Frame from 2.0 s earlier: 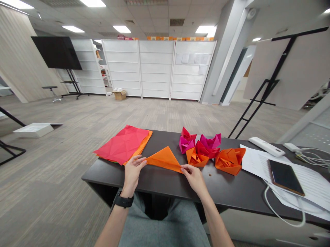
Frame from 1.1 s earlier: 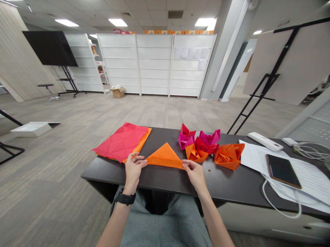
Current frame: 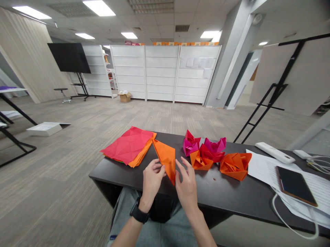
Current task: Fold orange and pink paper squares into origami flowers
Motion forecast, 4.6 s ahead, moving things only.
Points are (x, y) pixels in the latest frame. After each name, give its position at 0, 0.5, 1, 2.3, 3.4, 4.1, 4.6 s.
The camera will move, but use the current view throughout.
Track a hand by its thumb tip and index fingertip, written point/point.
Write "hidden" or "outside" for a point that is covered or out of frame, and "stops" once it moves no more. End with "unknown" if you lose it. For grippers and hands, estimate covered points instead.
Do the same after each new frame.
folded orange origami paper: (166, 159) (166, 164) (167, 159) (169, 168) (169, 170) (172, 172) (170, 175)
left hand: (167, 165)/(164, 161) (167, 163)/(166, 161) (167, 163)/(169, 163) (158, 168)/(161, 165) (162, 167)/(164, 163) (161, 172)/(170, 162) (156, 175)/(169, 170)
right hand: (176, 171)/(175, 160) (168, 168)/(162, 164) (166, 170)/(162, 163) (180, 170)/(181, 161) (176, 167)/(173, 163) (182, 170)/(172, 162) (184, 173)/(173, 164)

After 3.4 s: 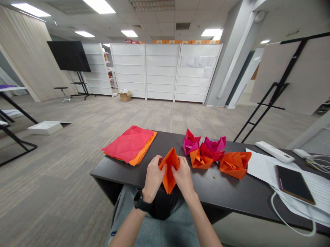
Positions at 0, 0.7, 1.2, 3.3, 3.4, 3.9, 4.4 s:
folded orange origami paper: (170, 169) (172, 171) (170, 174) (170, 177) (171, 178) (171, 175) (170, 175)
left hand: (163, 166)/(164, 162) (161, 171)/(171, 161) (156, 174)/(170, 169) (164, 182)/(165, 183) (164, 177)/(166, 179) (166, 165)/(167, 167) (164, 164)/(166, 165)
right hand: (176, 166)/(173, 162) (182, 170)/(172, 162) (184, 173)/(174, 164) (175, 181)/(168, 177) (175, 175)/(171, 177) (176, 166)/(173, 162) (177, 173)/(170, 166)

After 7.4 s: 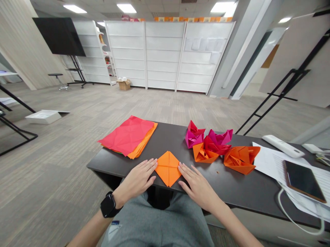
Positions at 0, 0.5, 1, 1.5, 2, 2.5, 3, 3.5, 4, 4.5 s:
folded orange origami paper: (168, 169) (169, 170) (171, 175) (165, 163) (173, 181) (175, 176) (174, 166) (173, 165) (172, 170) (171, 171)
left hand: (154, 177)/(160, 164) (152, 177)/(159, 171) (158, 193)/(166, 182) (153, 173)/(157, 172) (182, 223)/(179, 227) (168, 188)/(173, 179) (168, 165)/(169, 165) (168, 164)/(172, 165) (163, 180)/(171, 182) (166, 188)/(170, 177)
right hand: (180, 182)/(176, 167) (181, 178)/(176, 166) (180, 201)/(175, 176) (191, 187)/(188, 170) (180, 185)/(174, 178) (181, 199)/(177, 177) (181, 166)/(179, 165) (180, 165)/(175, 165) (186, 184)/(177, 178) (183, 181)/(176, 173)

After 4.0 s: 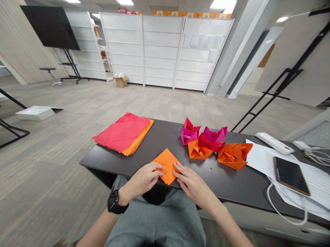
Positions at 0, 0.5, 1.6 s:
left hand: (158, 176)/(166, 178) (160, 184)/(165, 173) (162, 168)/(167, 166)
right hand: (180, 180)/(171, 174) (177, 177)/(171, 170) (175, 166)/(169, 166)

